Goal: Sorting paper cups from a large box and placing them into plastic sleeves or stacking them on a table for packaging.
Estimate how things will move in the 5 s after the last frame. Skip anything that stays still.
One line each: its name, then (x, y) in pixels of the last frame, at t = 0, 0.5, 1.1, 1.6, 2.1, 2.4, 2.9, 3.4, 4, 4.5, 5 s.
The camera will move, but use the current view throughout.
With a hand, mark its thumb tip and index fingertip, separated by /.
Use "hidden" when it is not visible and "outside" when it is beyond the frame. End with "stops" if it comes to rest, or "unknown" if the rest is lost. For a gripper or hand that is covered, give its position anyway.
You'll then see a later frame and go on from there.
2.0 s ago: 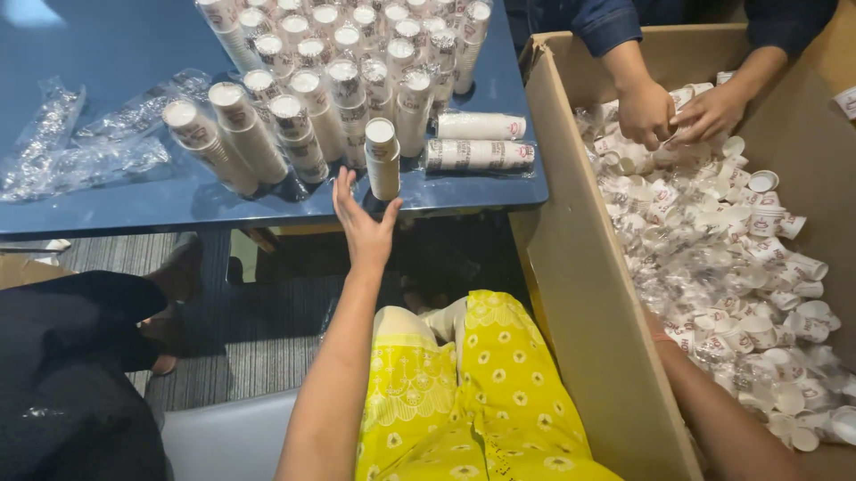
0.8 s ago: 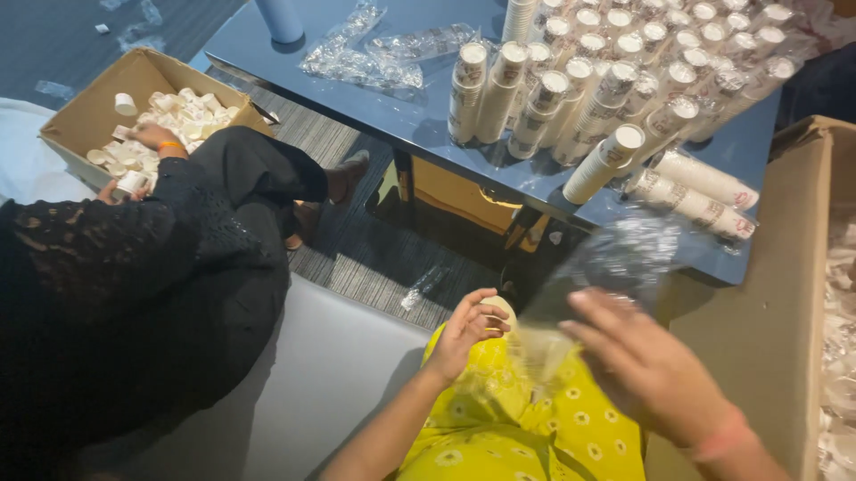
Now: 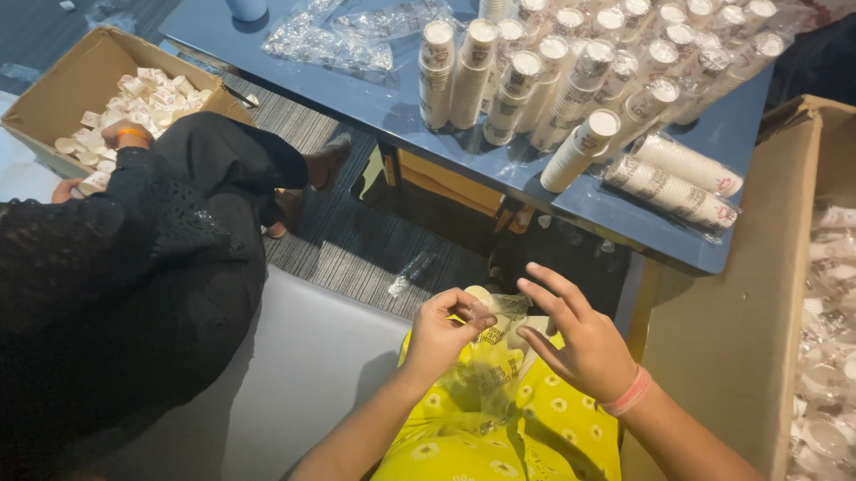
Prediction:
tall stack of paper cups: (579, 151) (579, 151) (579, 151) (579, 151) (579, 151) (550, 139) (559, 143) (472, 287) (478, 311) (491, 330) (480, 347)
clear plastic sleeve: (490, 354) (503, 366) (505, 328) (603, 122) (565, 141) (537, 155) (539, 152) (455, 282) (458, 304) (468, 322) (460, 339)
left hand: (492, 318)/(484, 311) (491, 325)/(494, 298) (505, 264)/(507, 242) (551, 97)/(558, 108) (527, 149)/(517, 152) (507, 164)/(502, 148) (547, 184)/(520, 145) (446, 275)/(474, 277) (473, 313)/(500, 328) (471, 329)/(487, 332) (462, 352)/(479, 354)
right hand: (525, 333)/(521, 289) (522, 321)/(518, 309) (539, 265)/(532, 267) (610, 107)/(608, 101) (565, 163)/(568, 165) (550, 171)/(555, 167) (540, 186)/(545, 175) (509, 374)/(496, 342) (498, 365)/(481, 339) (496, 368)/(478, 346) (486, 383)/(475, 369)

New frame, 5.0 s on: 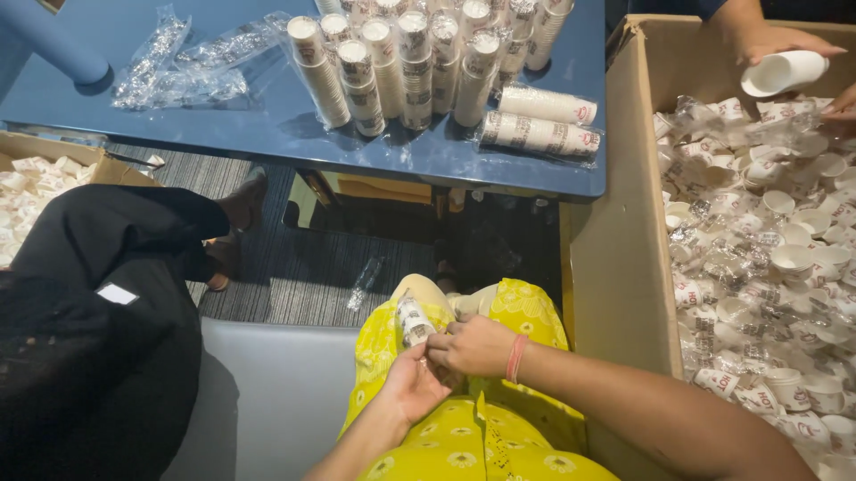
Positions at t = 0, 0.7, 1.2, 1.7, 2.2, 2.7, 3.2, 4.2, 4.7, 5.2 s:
tall stack of paper cups: (417, 327) (422, 332) (425, 341) (425, 375) (415, 375) (439, 335) (381, 232) (443, 102) stops
clear plastic sleeve: (417, 327) (423, 332) (424, 341) (425, 375) (415, 375) (439, 335) (381, 232) (443, 102) stops
left hand: (426, 339)/(441, 337) (436, 350)/(416, 305) (437, 354)/(421, 309) (420, 339)/(421, 314) (427, 346)/(413, 307) (428, 323)/(420, 267) (425, 232)/(392, 199) (368, 276)/(332, 251) (328, 283)/(313, 268) (334, 293)/(323, 278)
right hand: (448, 360)/(435, 351) (440, 325)/(437, 318) (445, 363)/(432, 341) (443, 332)/(439, 327) (444, 333)/(425, 308) (467, 274)/(462, 247) (462, 271)/(457, 254) (533, 273)/(527, 240) (634, 383)/(622, 361) outside

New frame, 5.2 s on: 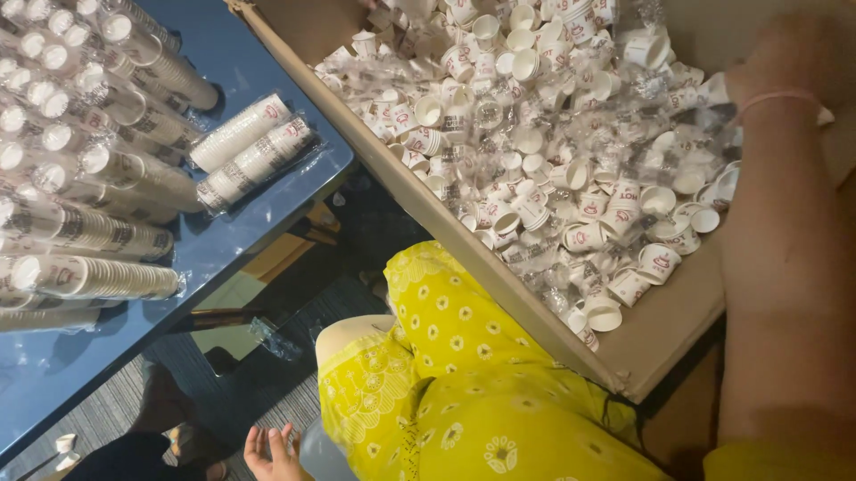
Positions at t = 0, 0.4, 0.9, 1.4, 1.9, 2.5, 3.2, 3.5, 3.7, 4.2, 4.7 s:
short stack of paper cups: hidden hidden hidden (530, 162) (592, 38) (480, 152) (432, 145) (465, 158) (472, 158) (477, 166) (480, 166)
white paper cup: hidden hidden hidden hidden hidden hidden hidden (499, 135) (500, 129) (484, 158) hidden
left hand: (272, 433)/(254, 431) (276, 438)/(257, 436) (277, 443)/(260, 442) (275, 438)/(262, 436) (381, 287)/(359, 254) (489, 174)/(470, 143) (458, 144)/(423, 127) (481, 166)/(453, 140) (490, 174)/(466, 140) (511, 178)/(476, 147) (496, 184)/(477, 139)
right hand: (707, 73)/(729, 46) (582, 152)/(583, 134) (598, 145)/(622, 152) (524, 174)/(526, 140) (566, 59)/(576, 31) (486, 185)/(479, 109) (519, 218)/(502, 205) (518, 141)/(519, 137) (528, 115)/(524, 113) (516, 168)/(509, 158) (531, 125)/(531, 123)

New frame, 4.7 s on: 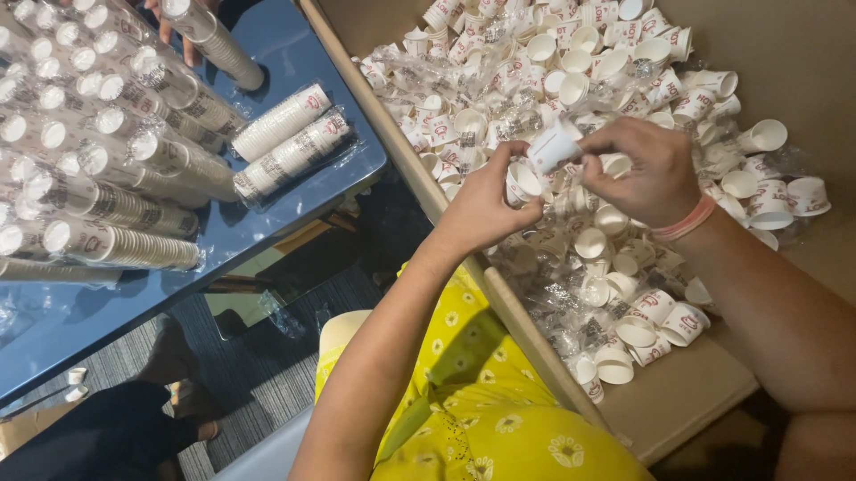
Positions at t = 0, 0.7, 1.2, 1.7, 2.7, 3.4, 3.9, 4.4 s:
white paper cup: (554, 146) (520, 176) hidden hidden hidden hidden hidden hidden
white paper cup: hidden hidden (548, 148) (522, 175) hidden hidden hidden hidden
right hand: (588, 148)/(588, 145) (589, 248)/(578, 244) (581, 154)/(567, 146) (586, 177)/(572, 176) (565, 191)/(544, 183) (562, 195)/(545, 178) (593, 223)/(565, 208) (573, 162)/(564, 169)

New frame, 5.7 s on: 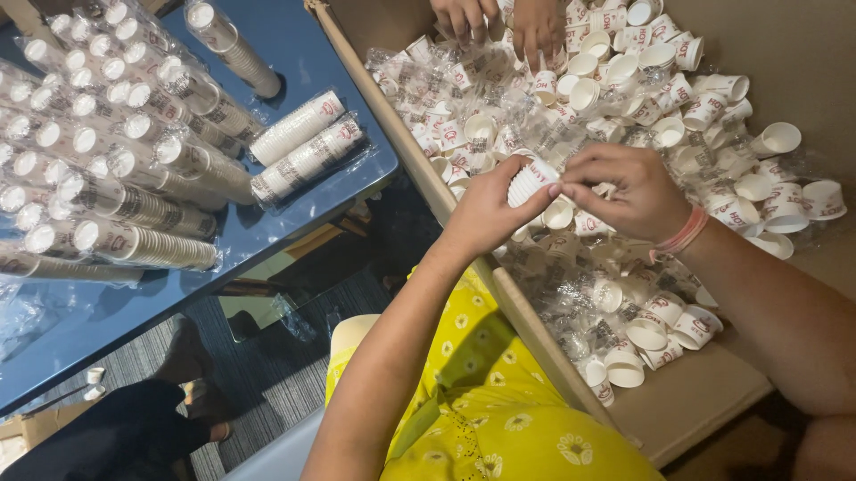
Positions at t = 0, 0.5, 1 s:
left hand: (557, 194)/(535, 175) (561, 202)/(543, 161) (565, 194)/(547, 162)
right hand: (568, 192)/(564, 187) (568, 195)/(558, 176) (647, 233)/(644, 193)

